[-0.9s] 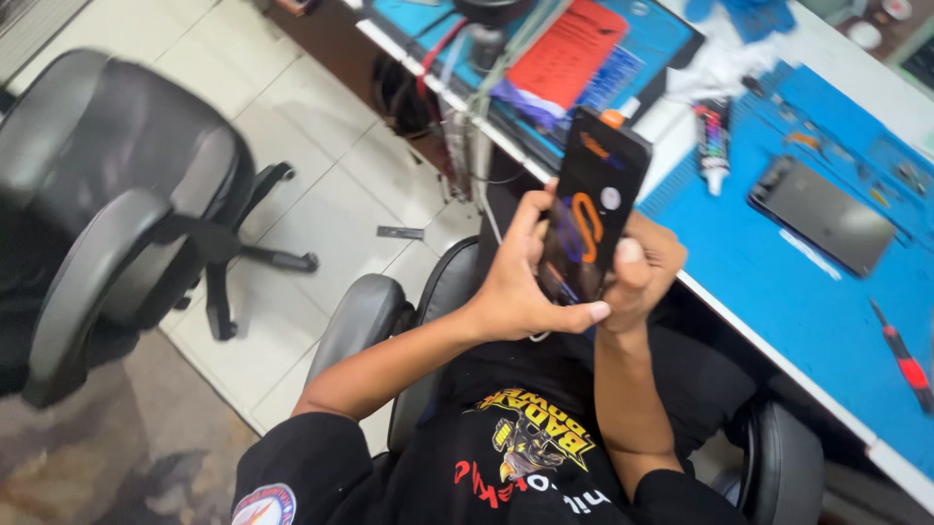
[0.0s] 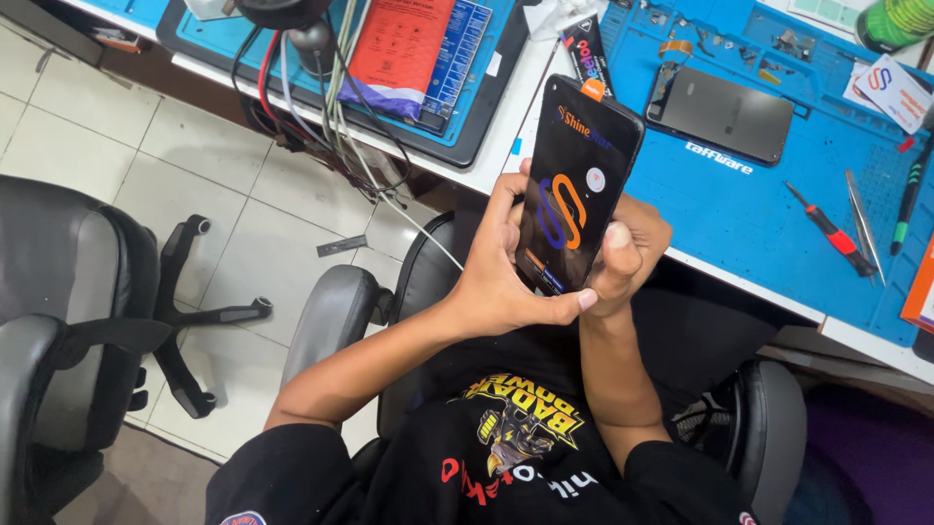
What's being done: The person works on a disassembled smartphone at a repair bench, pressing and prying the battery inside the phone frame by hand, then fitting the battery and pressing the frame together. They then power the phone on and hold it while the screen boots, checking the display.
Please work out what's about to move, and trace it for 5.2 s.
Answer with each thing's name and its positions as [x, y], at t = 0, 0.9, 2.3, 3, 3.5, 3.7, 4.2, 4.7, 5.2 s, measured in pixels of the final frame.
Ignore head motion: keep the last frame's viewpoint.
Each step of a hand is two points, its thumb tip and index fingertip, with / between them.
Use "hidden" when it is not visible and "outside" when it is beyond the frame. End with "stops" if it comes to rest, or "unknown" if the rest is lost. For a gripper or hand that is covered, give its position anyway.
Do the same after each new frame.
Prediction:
black smartphone with ShineStar screen film: [575, 190] [572, 189] [518, 239] [564, 222] [600, 221] stops
left hand: [587, 300]/[554, 193] [582, 301]/[550, 188] [510, 355]/[553, 260] [548, 348]/[556, 193] [571, 352]/[563, 181] [573, 353]/[570, 191] [577, 352]/[568, 188] [576, 352]/[568, 191] [574, 350]/[550, 181]
right hand: [617, 228]/[572, 213] [612, 229]/[570, 216] [501, 309]/[595, 204] [571, 289]/[569, 200] [626, 300]/[606, 256] [633, 298]/[613, 238] [633, 298]/[609, 235] [631, 297]/[608, 224] [630, 294]/[606, 255]

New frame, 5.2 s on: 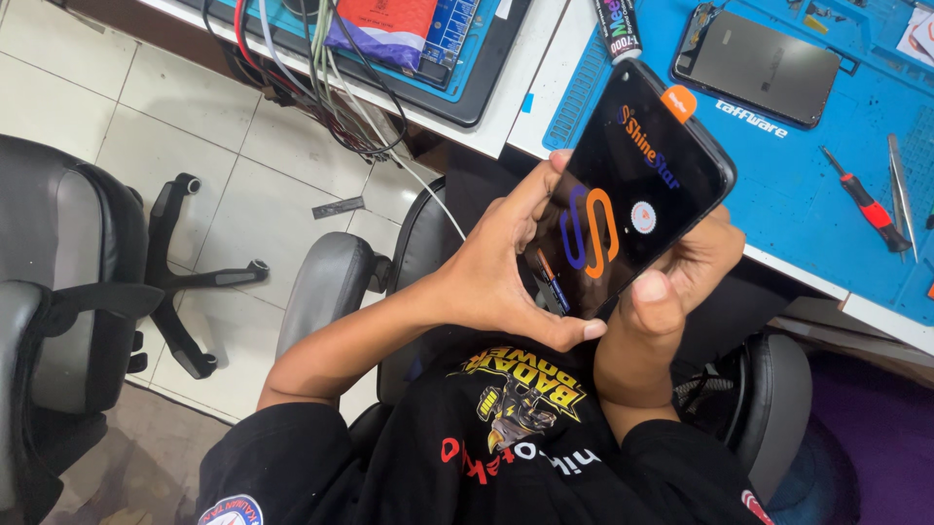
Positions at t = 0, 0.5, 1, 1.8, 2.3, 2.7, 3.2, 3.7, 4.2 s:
right hand: [650, 281]/[622, 234] [654, 275]/[624, 220] [651, 277]/[625, 206] [647, 279]/[623, 206] [646, 280]/[625, 211] [645, 280]/[617, 216] [641, 284]/[619, 203] [640, 277]/[616, 214] [663, 275]/[633, 209]

